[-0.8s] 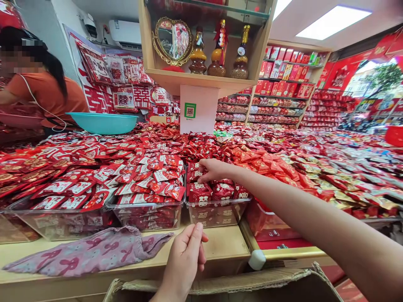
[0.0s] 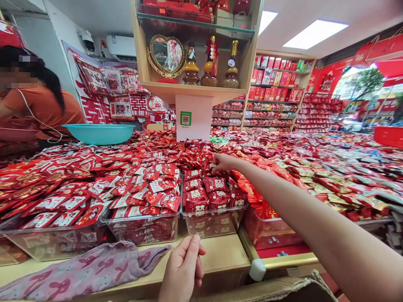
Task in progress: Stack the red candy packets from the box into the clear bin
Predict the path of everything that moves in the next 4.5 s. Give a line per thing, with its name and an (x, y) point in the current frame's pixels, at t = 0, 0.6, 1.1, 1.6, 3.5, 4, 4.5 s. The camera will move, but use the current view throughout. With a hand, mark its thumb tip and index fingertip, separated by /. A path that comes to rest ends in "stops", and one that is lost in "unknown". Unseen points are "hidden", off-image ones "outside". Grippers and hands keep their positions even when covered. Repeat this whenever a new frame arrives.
dark red candy packet: (212, 165) (212, 163) (210, 162) (208, 159) (190, 165) (193, 166) (207, 163)
right hand: (214, 172)/(215, 165) (212, 168)/(212, 165) (211, 167)/(209, 164) (211, 162)/(208, 164) (194, 167)/(189, 166) (198, 168)/(195, 168) (216, 169)/(211, 167)

